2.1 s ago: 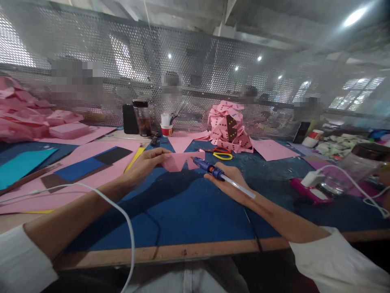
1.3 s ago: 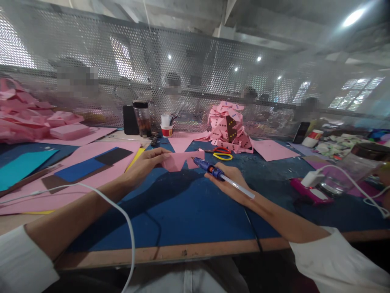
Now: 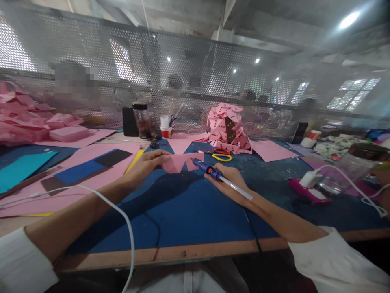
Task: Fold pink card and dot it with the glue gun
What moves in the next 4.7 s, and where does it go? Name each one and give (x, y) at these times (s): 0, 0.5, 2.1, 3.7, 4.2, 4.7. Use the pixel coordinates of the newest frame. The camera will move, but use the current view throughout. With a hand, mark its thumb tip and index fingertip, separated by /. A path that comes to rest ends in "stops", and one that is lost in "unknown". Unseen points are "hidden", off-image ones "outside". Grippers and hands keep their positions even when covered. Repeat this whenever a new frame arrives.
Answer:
notched pink card strip: (182, 161) (181, 161) (166, 149) hidden (154, 151) (155, 153)
blue hot glue gun: (211, 171) (211, 171) (222, 153) (217, 157) (209, 137) (201, 156)
left hand: (172, 157)/(173, 159) (171, 157)/(173, 159) (158, 148)/(156, 152) unknown
right hand: (207, 175)/(215, 177) (208, 175)/(215, 178) (214, 160)/(226, 172) (208, 163)/(213, 170) (201, 146)/(208, 154) (196, 162)/(202, 166)

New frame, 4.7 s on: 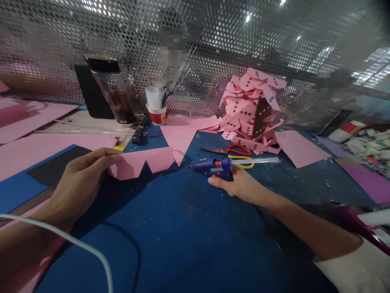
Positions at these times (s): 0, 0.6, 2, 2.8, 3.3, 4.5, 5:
notched pink card strip: (140, 160) (143, 162) hidden (155, 172) stops
blue hot glue gun: (216, 167) (215, 171) (221, 163) (203, 181) (201, 183) (202, 184) (201, 187)
right hand: (209, 179)/(217, 183) (210, 184)/(213, 185) (209, 176)/(215, 182) (197, 189)/(207, 194) (195, 192)/(208, 196) stops

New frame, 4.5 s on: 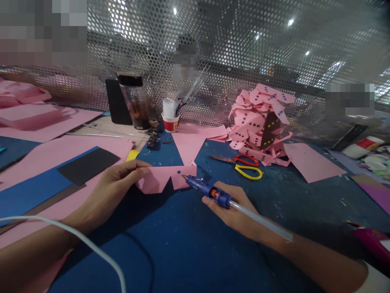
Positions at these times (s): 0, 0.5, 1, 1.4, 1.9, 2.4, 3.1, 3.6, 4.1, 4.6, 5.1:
notched pink card strip: (167, 177) (166, 177) (166, 176) (166, 177) (167, 177) (167, 177) (166, 176) (166, 176) (166, 176) (165, 174) (157, 161)
blue hot glue gun: (211, 191) (210, 194) (209, 194) (209, 194) (209, 194) (209, 194) (209, 194) (209, 194) (209, 193) (217, 186) (222, 179)
left hand: (149, 169)/(151, 171) (149, 169)/(151, 170) (150, 168)/(152, 171) (150, 169)/(152, 171) (149, 169)/(152, 171) (149, 168)/(152, 171) (149, 169)/(151, 171) (149, 169)/(151, 171) (149, 168)/(151, 171) (148, 168)/(150, 169) (139, 159)/(140, 161)
right hand: (205, 199)/(218, 205) (204, 202)/(217, 205) (204, 201)/(216, 204) (204, 202)/(217, 204) (204, 201)/(217, 205) (206, 201)/(218, 205) (208, 201)/(219, 205) (209, 203)/(219, 205) (209, 201)/(219, 205) (208, 194)/(211, 197) (211, 188)/(219, 200)

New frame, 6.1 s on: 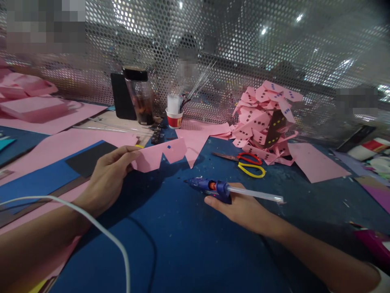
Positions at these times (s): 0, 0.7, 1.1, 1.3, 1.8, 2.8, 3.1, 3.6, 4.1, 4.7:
notched pink card strip: (160, 154) (159, 154) (160, 154) (159, 154) (159, 154) (166, 162) (168, 166) stops
blue hot glue gun: (212, 187) (209, 186) (209, 187) (209, 186) (209, 185) (225, 180) (221, 183) (217, 185) stops
left hand: (144, 153)/(144, 158) (144, 153)/(145, 156) (145, 153)/(146, 155) (145, 152)/(146, 154) (144, 152)/(145, 155) (147, 156)/(150, 160) (150, 159)/(152, 162) stops
right hand: (208, 198)/(216, 203) (206, 197)/(213, 202) (205, 197)/(213, 202) (205, 197)/(212, 202) (205, 195)/(210, 198) (212, 189)/(214, 194) (212, 192)/(215, 194) (209, 191)/(216, 196) (208, 193)/(219, 198) (210, 192)/(219, 197)

